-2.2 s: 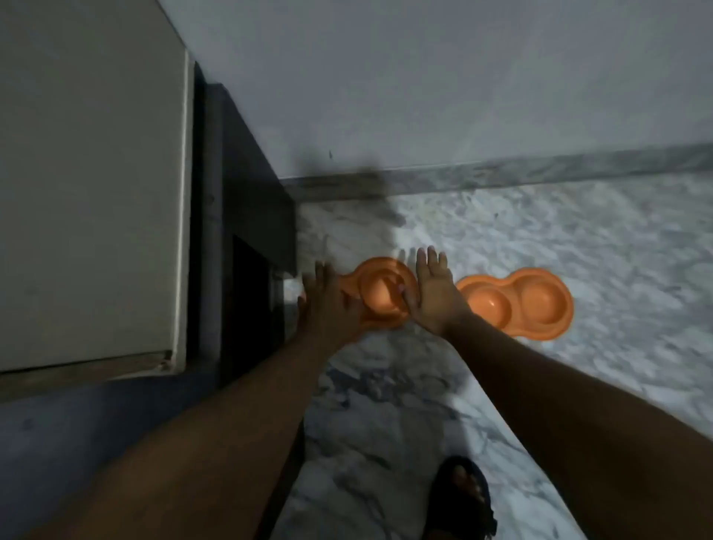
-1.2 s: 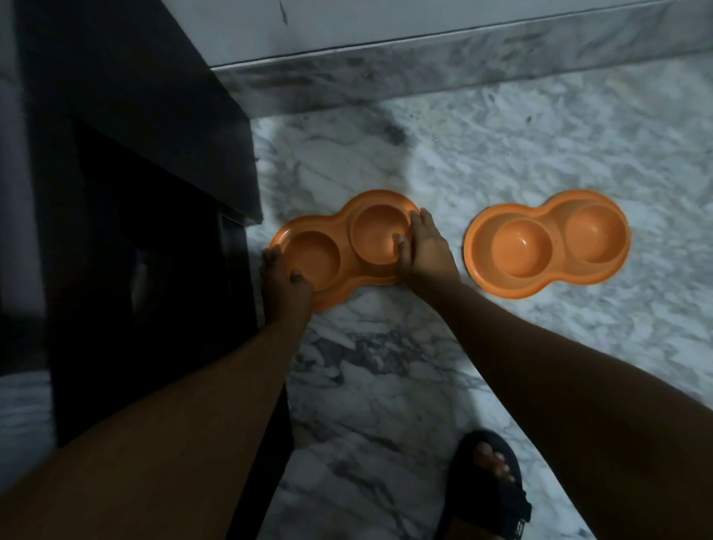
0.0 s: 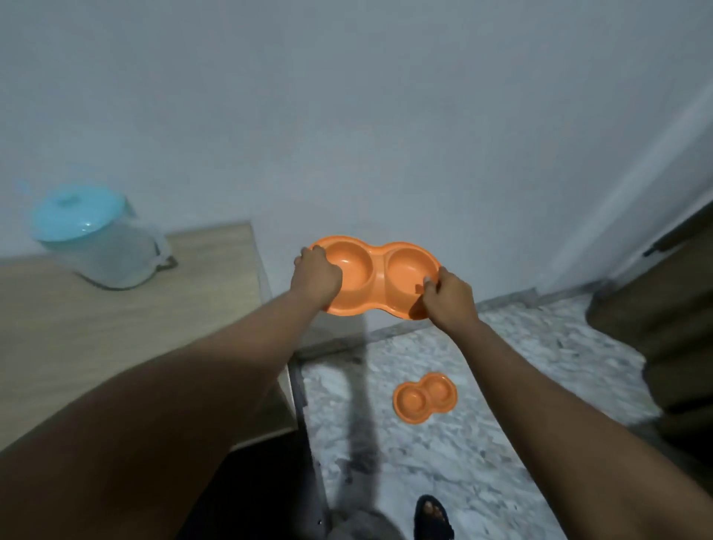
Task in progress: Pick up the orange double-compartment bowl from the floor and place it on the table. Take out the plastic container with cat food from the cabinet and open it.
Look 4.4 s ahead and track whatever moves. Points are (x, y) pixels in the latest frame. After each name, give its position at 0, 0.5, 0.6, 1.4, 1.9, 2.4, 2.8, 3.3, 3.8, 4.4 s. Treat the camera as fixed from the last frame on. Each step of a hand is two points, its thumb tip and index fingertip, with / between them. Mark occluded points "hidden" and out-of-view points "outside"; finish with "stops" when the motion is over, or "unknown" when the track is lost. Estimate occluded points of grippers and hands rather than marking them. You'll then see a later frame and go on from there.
orange double pet bowl: (378, 277) (226, 264) (190, 282) outside outside stops
left hand: (320, 271)/(319, 258) (131, 275)/(147, 254) (88, 300)/(108, 276) outside outside outside outside outside outside outside
right hand: (430, 278)/(433, 285) (306, 242)/(321, 250) (265, 252)/(285, 258) outside outside outside outside outside outside outside

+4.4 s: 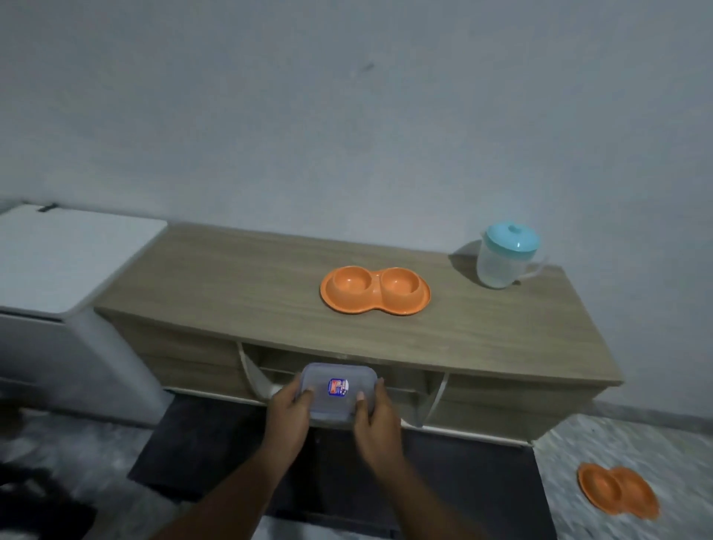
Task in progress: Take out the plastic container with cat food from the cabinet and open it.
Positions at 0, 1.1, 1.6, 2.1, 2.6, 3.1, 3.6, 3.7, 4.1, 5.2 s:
clear plastic cat food container: (336, 407) (273, 285) (273, 288) (276, 282) stops
clear container lid with sticker: (338, 390) (273, 271) (273, 274) (274, 266) (277, 272) (279, 272) (275, 268) (274, 267) (277, 270) (280, 249)
left hand: (310, 396)/(319, 381) (243, 265)/(245, 273) (249, 269)/(252, 270) (261, 272)/(268, 260) (268, 275)/(272, 290) (269, 284)/(266, 289) (267, 275)/(259, 285) (261, 273)/(246, 269) (244, 264)/(245, 268) (253, 254)/(256, 253)
right hand: (358, 389)/(373, 377) (288, 271)/(304, 276) (287, 272)/(307, 276) (282, 284)/(285, 263) (275, 268)/(287, 267) (278, 272)/(291, 271) (280, 266)/(285, 242) (282, 275)/(282, 252) (306, 262)/(316, 253) (304, 246)/(301, 251)

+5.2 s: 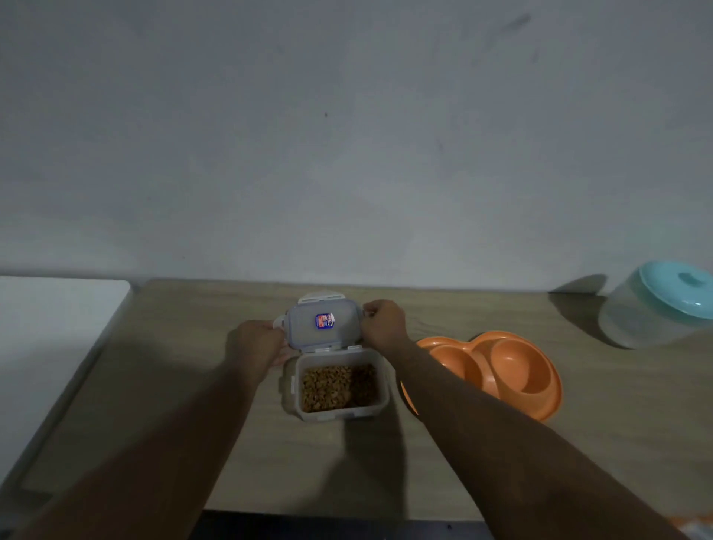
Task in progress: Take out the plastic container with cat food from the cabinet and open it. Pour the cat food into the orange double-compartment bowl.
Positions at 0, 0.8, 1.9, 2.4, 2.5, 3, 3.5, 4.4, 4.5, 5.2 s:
orange double pet bowl: (482, 375) (482, 375) (482, 375) (477, 389) (475, 392) (475, 387) (476, 385) (473, 383) (474, 382) (478, 392)
clear plastic cat food container: (340, 385) (339, 381) (476, 359) (497, 354) (491, 351) (470, 357) (465, 358) (461, 360) (462, 360) (475, 345)
left hand: (283, 335)/(288, 335) (307, 392)/(304, 376) (458, 381)/(458, 376) (523, 430)/(460, 377) (521, 435)/(464, 381) (503, 434)/(454, 375) (497, 435)/(452, 370) (473, 430)/(438, 374) (475, 429)/(438, 370) (499, 436)/(451, 364)
right hand: (365, 319)/(361, 327) (367, 393)/(380, 357) (542, 364)/(533, 337) (556, 363)/(557, 326) (545, 360)/(552, 324) (518, 374)/(521, 334) (513, 382)/(514, 340) (511, 391)/(513, 348) (511, 392)/(513, 350) (544, 352)/(542, 331)

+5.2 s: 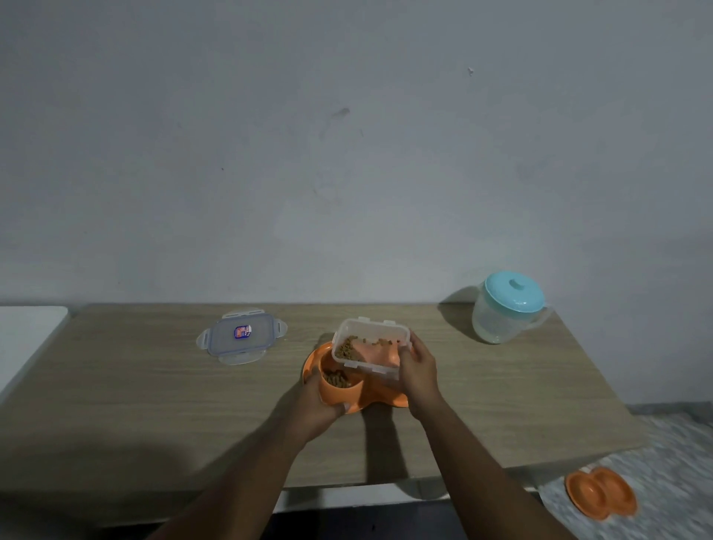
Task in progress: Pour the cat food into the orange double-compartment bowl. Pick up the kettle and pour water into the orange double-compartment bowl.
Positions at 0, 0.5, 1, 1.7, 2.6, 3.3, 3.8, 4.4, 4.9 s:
clear plastic cat food container: (371, 347) (358, 337) (256, 358) (248, 389) (225, 391) stops
clear plastic kettle with blue lid: (508, 307) (508, 307) (508, 307) (508, 307) (508, 307) (507, 305) (502, 306) (441, 322) (434, 338)
left hand: (357, 407)/(332, 357) (336, 376)/(297, 320) (230, 391)/(213, 345) (213, 422)/(202, 375) (434, 351)/(388, 318) (530, 326)/(491, 290) (524, 324)/(492, 290) (419, 380)/(382, 337) (392, 383)/(379, 362)
right hand: (400, 342)/(403, 327) (392, 329)/(382, 320) (270, 347)/(270, 326) (257, 385)/(254, 366) (459, 338)/(466, 322) (547, 312)/(555, 291) (546, 319)/(539, 295) (499, 321)/(479, 301) (483, 319)/(459, 308)

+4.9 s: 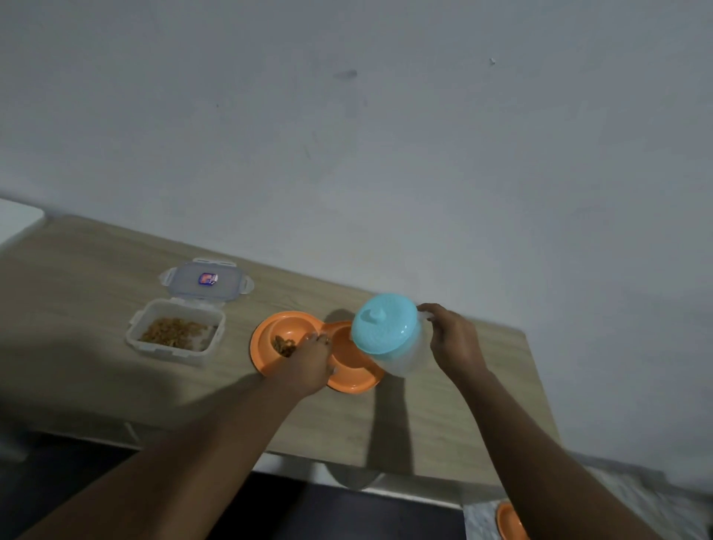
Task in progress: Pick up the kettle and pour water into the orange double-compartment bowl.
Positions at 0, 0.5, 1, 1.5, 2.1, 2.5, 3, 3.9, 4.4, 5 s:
clear plastic kettle with blue lid: (391, 333) (392, 331) (395, 325) (398, 328) (399, 330) (403, 338) (454, 320) (475, 322) stops
left hand: (337, 366)/(332, 343) (334, 375)/(333, 339) (332, 374)/(332, 338) (333, 376)/(332, 340) (333, 375)/(333, 340) (336, 375)/(333, 341) (444, 343)/(422, 288) (475, 341)/(453, 294) (467, 334)/(443, 282) (323, 334)/(300, 294)
right hand: (442, 326)/(422, 309) (430, 319)/(408, 303) (432, 309)/(408, 293) (432, 310)/(410, 293) (449, 326)/(427, 308) (457, 340)/(439, 324) (508, 347)/(501, 318) (498, 334)/(517, 317) (507, 328)/(531, 310) (380, 336)/(404, 317)

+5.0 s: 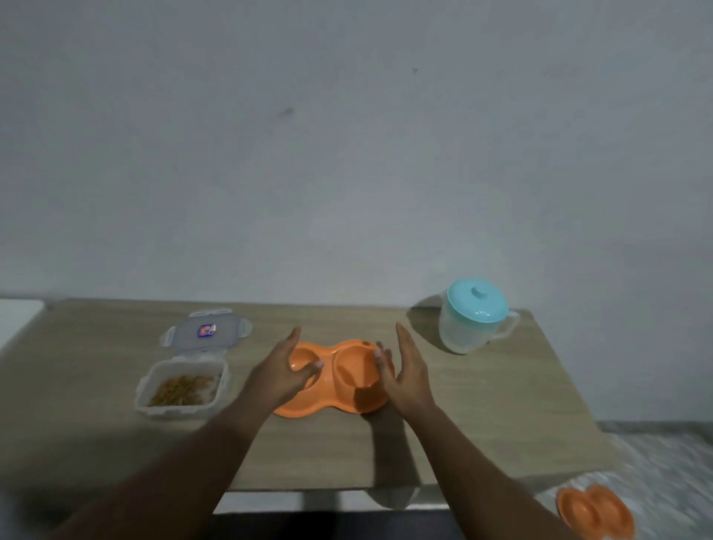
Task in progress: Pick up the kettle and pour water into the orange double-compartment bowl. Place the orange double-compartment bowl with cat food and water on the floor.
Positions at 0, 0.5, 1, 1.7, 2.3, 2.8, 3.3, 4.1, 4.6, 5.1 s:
orange double pet bowl: (330, 377) (328, 376) (327, 375) (427, 404) (631, 460) outside (680, 452) (534, 496) (529, 506) (535, 502)
left hand: (323, 360)/(295, 325) (301, 390)/(284, 359) (296, 398)/(283, 366) (393, 424)/(377, 385) (594, 479)/(568, 436) (705, 462)/(660, 424) (640, 465)/(621, 434) (517, 514)/(493, 496) (512, 526)/(485, 499) (592, 525)/(558, 500)
right hand: (377, 350)/(399, 325) (365, 371)/(379, 357) (372, 372)/(382, 361) (486, 418)/(498, 403) (707, 479)/(712, 458) outside outside (554, 510)/(556, 501) (546, 519)/(550, 507) (605, 510)/(610, 503)

